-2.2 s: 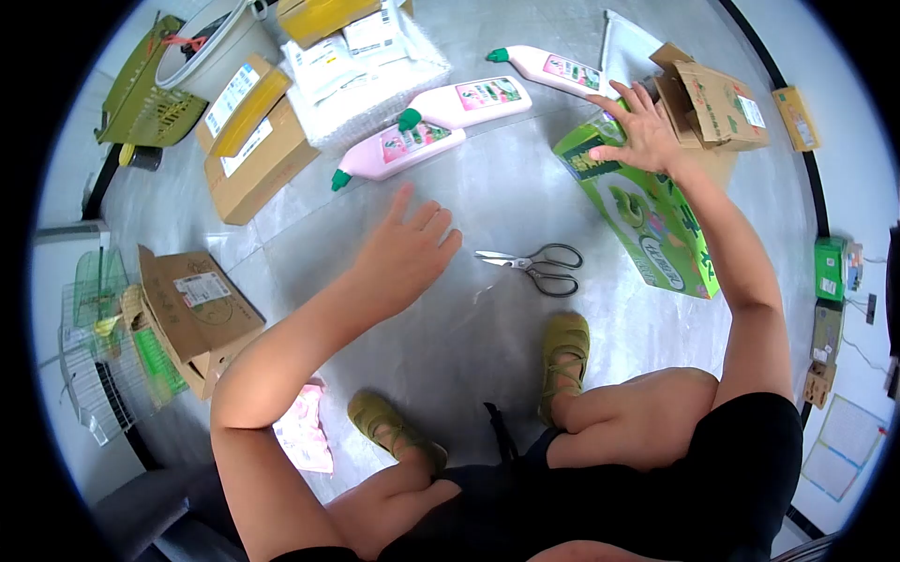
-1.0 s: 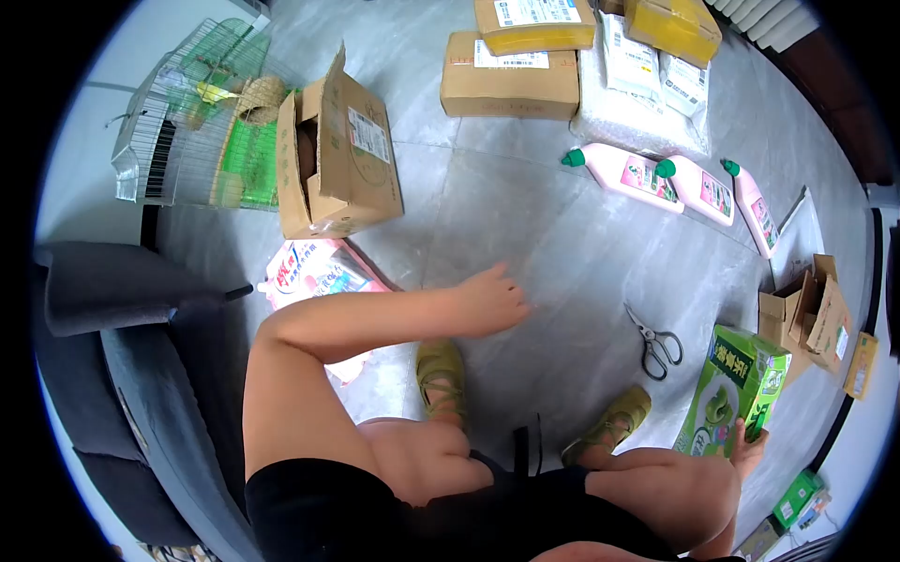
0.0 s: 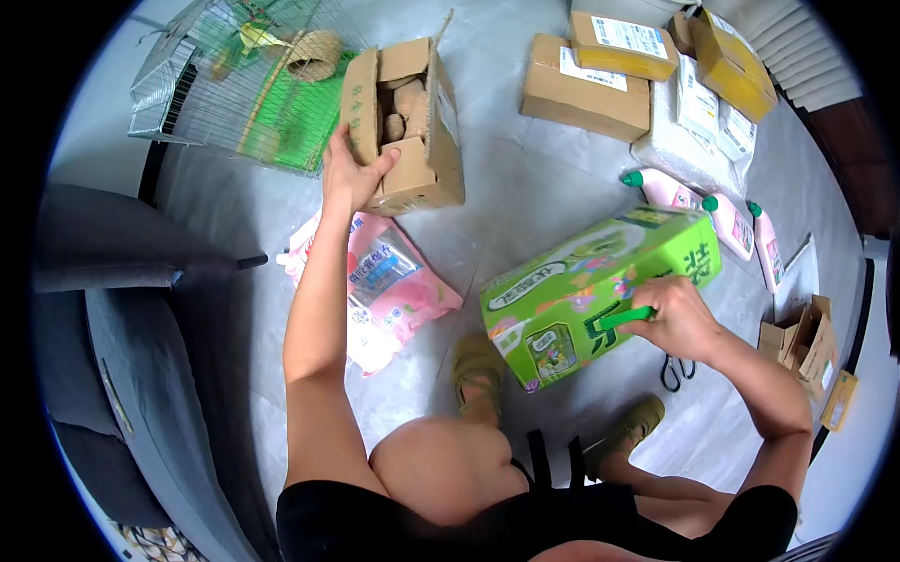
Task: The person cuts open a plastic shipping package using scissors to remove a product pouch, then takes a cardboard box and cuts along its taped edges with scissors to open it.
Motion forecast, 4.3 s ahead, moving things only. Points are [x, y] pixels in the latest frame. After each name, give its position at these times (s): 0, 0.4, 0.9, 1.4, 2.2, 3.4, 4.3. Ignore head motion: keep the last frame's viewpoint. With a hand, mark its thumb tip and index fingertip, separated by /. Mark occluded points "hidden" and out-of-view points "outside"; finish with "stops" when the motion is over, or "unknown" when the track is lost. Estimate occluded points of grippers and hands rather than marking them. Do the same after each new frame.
green drink carton with handle: [598, 295] [578, 231] outside outside outside stops
small cardboard box with yellow tape: [623, 45] [623, 45] [623, 45] [623, 45] [623, 45] [669, 216] [647, 256]
left hand: [396, 152]/[343, 123] [361, 178]/[343, 132] [380, 146]/[366, 137] [380, 154]/[369, 136] [377, 152]/[367, 135] [444, 174]/[422, 184] [640, 290]/[685, 223]
right hand: [627, 327]/[643, 319] [631, 246]/[655, 246] unknown

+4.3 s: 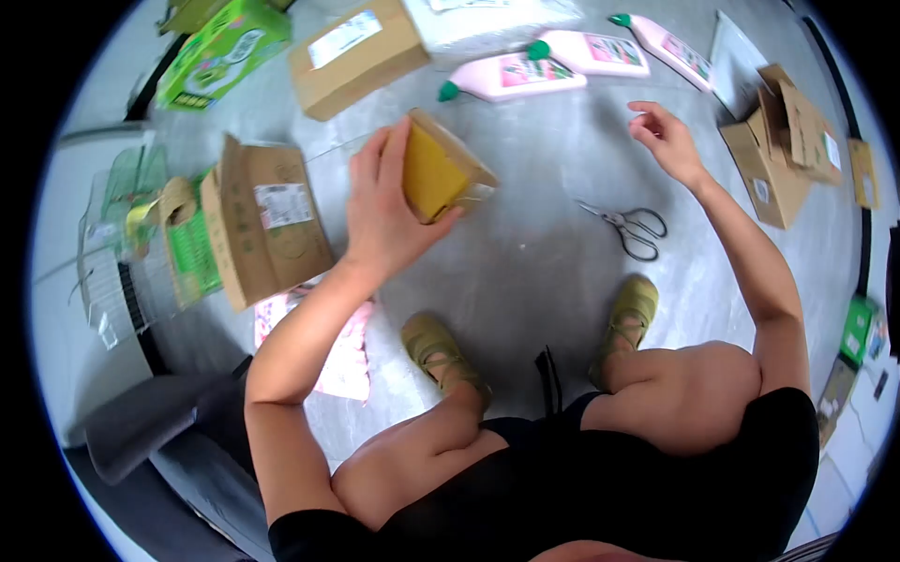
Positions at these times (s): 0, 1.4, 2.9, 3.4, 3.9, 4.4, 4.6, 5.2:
small cardboard box with yellow tape: [443, 169] [458, 177] hidden [467, 182] [489, 160] [490, 165] [525, 149] [571, 147]
metal scissors with dark handles: [623, 223] [616, 204] [601, 168] [601, 169] [617, 211] [638, 178] [636, 167] [638, 178]
left hand: [448, 211]/[409, 120] [436, 181]/[399, 133] unknown
right hand: [637, 128]/[632, 108] [617, 231]/[622, 198] [623, 184]/[604, 144] [620, 170]/[613, 156] [623, 229]/[618, 223] [638, 170]/[615, 191] [641, 156]/[607, 179] [616, 180]/[579, 168]

